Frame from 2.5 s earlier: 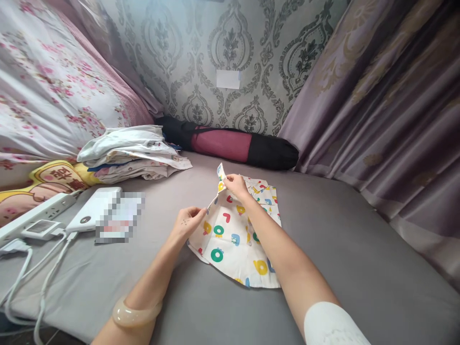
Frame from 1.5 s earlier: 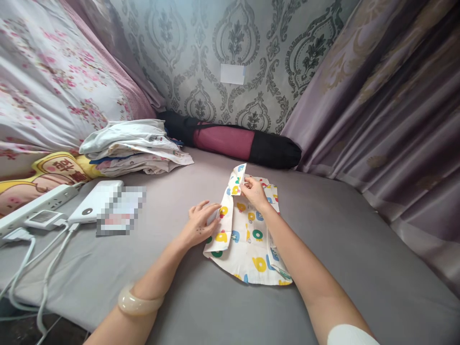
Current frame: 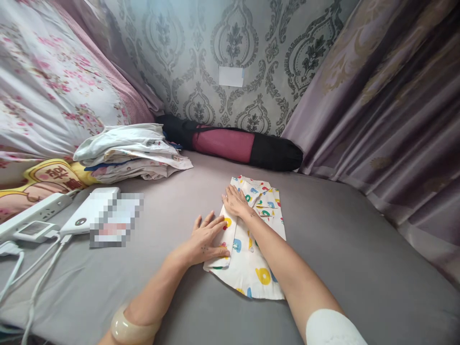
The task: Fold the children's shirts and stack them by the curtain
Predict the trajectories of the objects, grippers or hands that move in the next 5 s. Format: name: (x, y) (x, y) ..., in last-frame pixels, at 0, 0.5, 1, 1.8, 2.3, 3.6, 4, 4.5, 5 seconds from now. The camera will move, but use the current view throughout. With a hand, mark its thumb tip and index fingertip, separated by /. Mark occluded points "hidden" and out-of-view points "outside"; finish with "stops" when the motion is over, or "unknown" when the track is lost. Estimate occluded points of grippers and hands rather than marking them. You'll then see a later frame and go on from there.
left hand: (231, 255)/(230, 225) (231, 261)/(231, 225) (228, 239)/(228, 226) (222, 233)/(226, 224) (222, 233)/(225, 224) (222, 233)/(227, 226) (222, 234)/(227, 227) (229, 240)/(232, 226) (230, 245)/(231, 224)

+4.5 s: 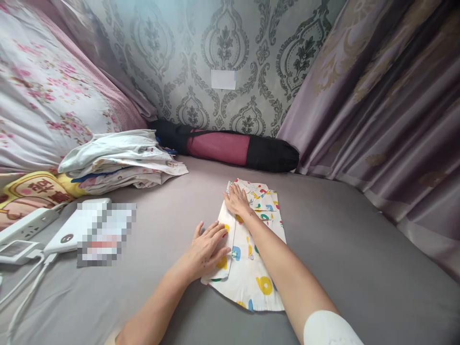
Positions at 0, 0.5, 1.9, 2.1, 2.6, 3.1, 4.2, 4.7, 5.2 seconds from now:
right hand: (225, 192)/(230, 185) (231, 191)/(237, 184) (236, 185)/(244, 182) (238, 184)/(246, 182) (241, 186)/(250, 183) (245, 188)/(254, 185) (253, 194)/(260, 189) (246, 195)/(253, 191) (243, 197)/(251, 192)

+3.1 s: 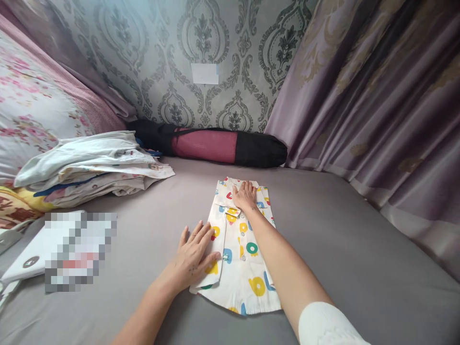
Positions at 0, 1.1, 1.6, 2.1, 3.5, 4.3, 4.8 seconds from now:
right hand: (236, 186)/(245, 182) (244, 192)/(251, 186) (237, 193)/(244, 189) (234, 196)/(242, 190) (250, 253)/(250, 231) (283, 263)/(280, 264) (289, 305)/(272, 269)

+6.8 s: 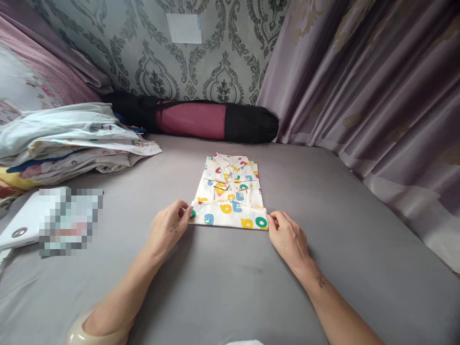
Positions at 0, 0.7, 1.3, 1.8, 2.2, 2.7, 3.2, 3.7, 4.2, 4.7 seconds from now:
white children's shirt with colorful letters: (230, 194) (229, 192) (229, 192) (229, 192) (229, 192) (229, 192) (229, 192) (228, 191) (231, 191) (229, 234)
left hand: (192, 208)/(189, 212) (228, 224)/(230, 206) (227, 222)/(227, 205) (222, 220)/(222, 203) (213, 217)/(216, 203) (215, 230)/(217, 210) (216, 223)/(220, 223) (216, 222)/(217, 218) (187, 220)/(209, 208) (177, 268)/(190, 262)
right hand: (270, 217)/(268, 221) (233, 233)/(227, 212) (237, 226)/(229, 211) (242, 225)/(235, 210) (246, 223)/(240, 207) (256, 220)/(253, 205) (258, 219)/(253, 207) (267, 225)/(249, 210) (271, 223)/(251, 212) (287, 278)/(269, 281)

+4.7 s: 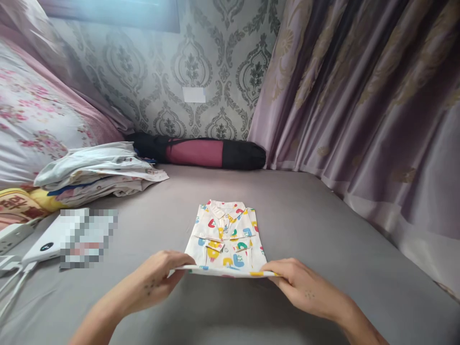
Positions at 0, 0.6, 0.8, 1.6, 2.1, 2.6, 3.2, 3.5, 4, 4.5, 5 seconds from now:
white children's shirt with colorful letters: (226, 241) (228, 223) stops
left hand: (184, 271)/(193, 268) (200, 214)/(201, 220) (202, 209)/(203, 215) (205, 205)/(204, 207) (203, 204)/(200, 205) (225, 214)/(225, 205) (224, 214)/(225, 206) (225, 210)/(225, 206) (223, 211)/(220, 202) (215, 210)/(209, 202) (211, 210)/(205, 203)
right hand: (275, 276)/(261, 282) (257, 216)/(256, 222) (254, 211)/(253, 216) (253, 207)/(253, 209) (257, 209)/(255, 208) (228, 214)/(227, 204) (227, 215)/(226, 205) (228, 212)/(227, 203) (229, 212)/(235, 203) (237, 213)/(245, 205) (243, 213)/(250, 206)

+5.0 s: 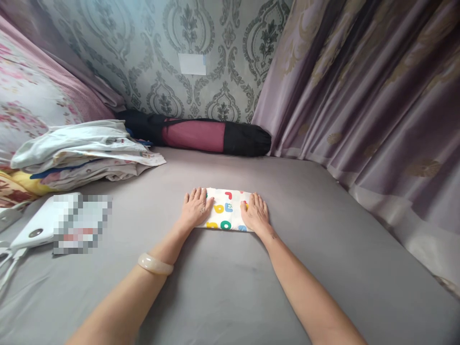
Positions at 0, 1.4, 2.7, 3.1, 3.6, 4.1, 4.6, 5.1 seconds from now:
left hand: (212, 198)/(205, 190) (225, 203)/(225, 195) (215, 204)/(220, 200) (206, 199)/(212, 198) (192, 192)/(197, 189) (190, 192)/(194, 188) (187, 191)/(192, 188) (185, 191)/(189, 186)
right hand: (245, 203)/(253, 195) (232, 203)/(236, 194) (224, 202)/(226, 192) (216, 201)/(220, 191) (212, 200)/(218, 190) unknown

